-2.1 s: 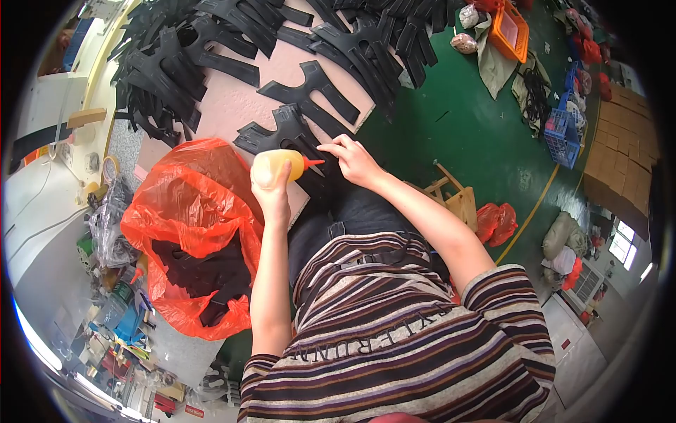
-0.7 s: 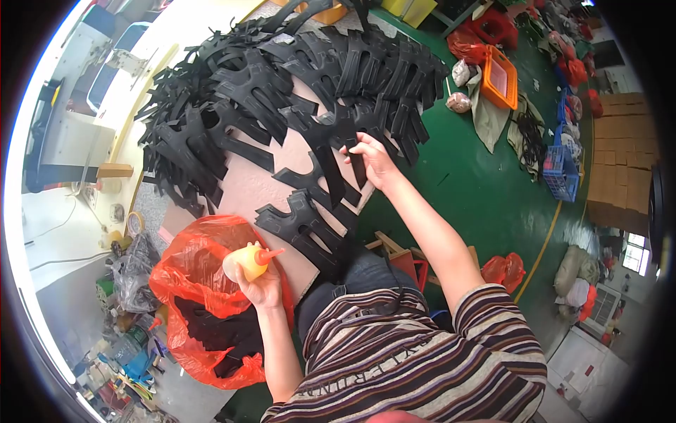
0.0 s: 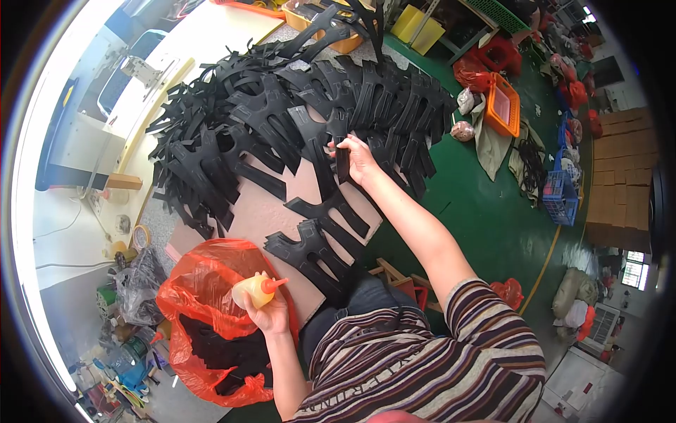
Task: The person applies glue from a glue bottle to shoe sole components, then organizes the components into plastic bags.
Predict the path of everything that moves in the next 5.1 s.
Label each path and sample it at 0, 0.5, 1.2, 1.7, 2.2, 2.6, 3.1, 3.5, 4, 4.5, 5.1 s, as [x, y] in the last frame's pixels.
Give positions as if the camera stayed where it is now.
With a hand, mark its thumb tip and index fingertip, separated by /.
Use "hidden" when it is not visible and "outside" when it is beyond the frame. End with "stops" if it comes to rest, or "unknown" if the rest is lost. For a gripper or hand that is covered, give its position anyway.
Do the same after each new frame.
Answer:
yellow glue bottle with red nozzle: [256, 291] [254, 286] [242, 261] [254, 265] [272, 276] [304, 297] [272, 245] [277, 233] [292, 258] [316, 286] [244, 308]
black forked shoe piece: [322, 132] [315, 90] hidden hidden hidden hidden hidden hidden hidden hidden hidden
left hand: [244, 294]/[253, 275] [242, 289]/[253, 268] [244, 255]/[231, 254] [255, 259]/[244, 255] [277, 273]/[264, 268] [311, 294]/[297, 288] [277, 241]/[263, 234] [282, 228]/[269, 222] [298, 255]/[283, 247] [322, 284]/[310, 276] [236, 311]/[242, 292]
right hand: [339, 144]/[337, 138] [331, 102]/[341, 89] [329, 261]/[321, 246] [329, 262]/[321, 246] [334, 261]/[328, 245] [334, 261]/[328, 245] [344, 269]/[336, 257] [345, 269]/[337, 256] [352, 264]/[345, 255] [356, 255]/[346, 251] [315, 246]/[309, 235]

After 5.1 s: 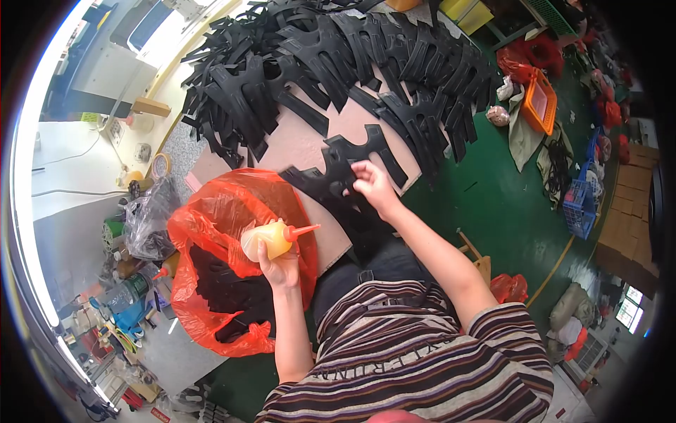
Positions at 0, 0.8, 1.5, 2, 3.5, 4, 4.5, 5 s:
yellow glue bottle with red nozzle: [268, 240] [274, 199] [283, 185] [301, 204] [323, 168] [333, 189] [324, 223] [285, 222]
black forked shoe piece: [332, 182] [298, 69] [298, 69] [298, 69] [298, 69] [298, 69] [298, 69] hidden
black forked shoe piece: hidden [340, 187] [340, 187] [340, 187] [340, 187] [340, 187] [340, 187] [368, 161]
left hand: [259, 242]/[268, 222] [278, 193]/[265, 187] [288, 178]/[273, 175] [307, 199]/[291, 193] [330, 162]/[316, 155] [341, 187]/[326, 178] [323, 220]/[319, 211] [275, 220]/[283, 206]
right hand: [355, 183]/[350, 171] [362, 200]/[356, 184] [364, 206]/[358, 189] [372, 210]/[365, 195] [383, 220]/[378, 205] [389, 217]/[382, 206] [375, 194]/[380, 181] [384, 185]/[386, 176]

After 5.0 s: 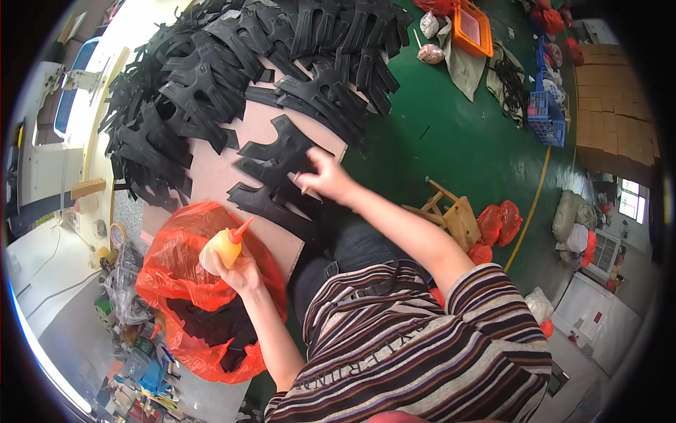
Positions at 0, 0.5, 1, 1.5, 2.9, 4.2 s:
yellow glue bottle with red nozzle: [223, 250] [211, 233] [196, 263] [207, 227] [268, 240] [256, 200]
black forked shoe piece: [283, 157] [191, 93] stops
black forked shoe piece: [279, 145] [279, 145] [271, 171] [274, 189] stops
left hand: [212, 252]/[218, 235] [204, 233]/[206, 221] [188, 266]/[189, 250] [205, 221]/[195, 219] [276, 235]/[262, 230] [261, 194]/[247, 188]
right hand: [300, 177]/[300, 166] [313, 144]/[314, 122] [299, 171]/[294, 165] [298, 190]/[304, 185] [298, 189]/[304, 184] [310, 185]/[304, 185]

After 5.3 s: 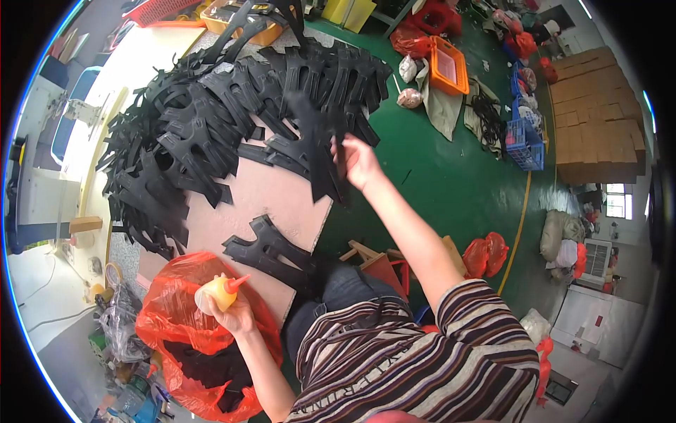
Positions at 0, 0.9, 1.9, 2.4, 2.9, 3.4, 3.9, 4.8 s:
yellow glue bottle with red nozzle: [218, 294] [201, 272] [246, 285] [247, 287] [224, 235] [243, 255] [263, 284] [215, 305]
black forked shoe piece: [260, 249] [260, 249] [260, 249] [260, 249] [260, 249] [260, 249] [260, 249] [278, 125]
left hand: [208, 298]/[213, 277] [200, 265]/[188, 267] [251, 281]/[238, 278] [248, 284]/[240, 279] [228, 228]/[215, 225] [249, 250]/[234, 247] [266, 281]/[256, 274] [208, 309]/[209, 292]
right hand: [346, 142]/[340, 135] [293, 256]/[277, 245] [294, 255]/[281, 244] [298, 255]/[289, 238] [302, 256]/[297, 243] [309, 247]/[299, 242] [302, 244]/[295, 235] [291, 132]/[296, 112]

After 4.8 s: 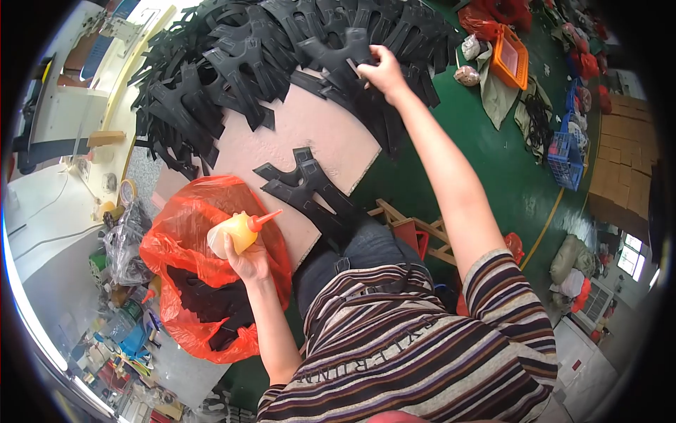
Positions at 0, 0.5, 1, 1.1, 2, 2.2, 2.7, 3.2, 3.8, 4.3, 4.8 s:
yellow glue bottle with red nozzle: [233, 234] [222, 208] [235, 174] [236, 168] [269, 185] [284, 203] [276, 187] [285, 137] [302, 173] [271, 216] [229, 243]
black forked shoe piece: [306, 188] [296, 191] [307, 168] [310, 163] [310, 163] [310, 163] [310, 163] [310, 163] [310, 163] [309, 166] [269, 136]
left hand: [225, 236]/[229, 218] [220, 203]/[211, 201] [238, 166]/[225, 165] [238, 160]/[226, 159] [277, 181]/[263, 175] [292, 199]/[279, 191] [278, 183]/[268, 174] [295, 132]/[279, 127] [313, 169]/[299, 165] [273, 214]/[264, 202] [217, 248]/[228, 222]
right hand: [356, 67]/[364, 51] [319, 201]/[300, 189] [328, 186]/[315, 167] [332, 192]/[320, 173] [338, 186]/[339, 166] [338, 186]/[339, 166] [343, 187]/[345, 170] [344, 190]/[341, 175] [359, 179]/[350, 166] [334, 180]/[341, 159] [286, 163]/[282, 134]

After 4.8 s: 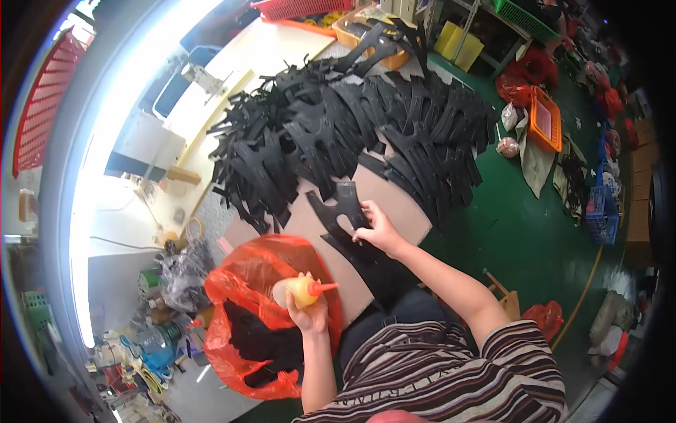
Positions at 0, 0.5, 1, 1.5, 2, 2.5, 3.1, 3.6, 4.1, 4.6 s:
yellow glue bottle with red nozzle: [297, 292] [292, 283] [311, 277] [304, 283] [321, 226] [331, 219] [353, 237] [379, 263] [354, 213] [365, 200]
black forked shoe piece: [340, 208] [316, 138] stops
black forked shoe piece: [357, 254] [357, 254] [362, 246] [375, 228] [382, 219] stops
left hand: [286, 293]/[297, 274] [283, 284]/[294, 265] [301, 277]/[316, 259] [293, 284]/[305, 267] [326, 220]/[314, 217] [336, 213]/[323, 209] [360, 233]/[345, 228] [387, 261]/[376, 254] [359, 209]/[349, 204] [372, 195]/[360, 191]
right hand: [355, 232]/[354, 208] [366, 233]/[365, 217] [382, 260]/[393, 229] [391, 235]/[399, 214] [402, 246]/[398, 230] [402, 245]/[398, 231] [416, 247]/[410, 236] [417, 247]/[410, 235] [422, 250]/[416, 239] [423, 247]/[416, 237]

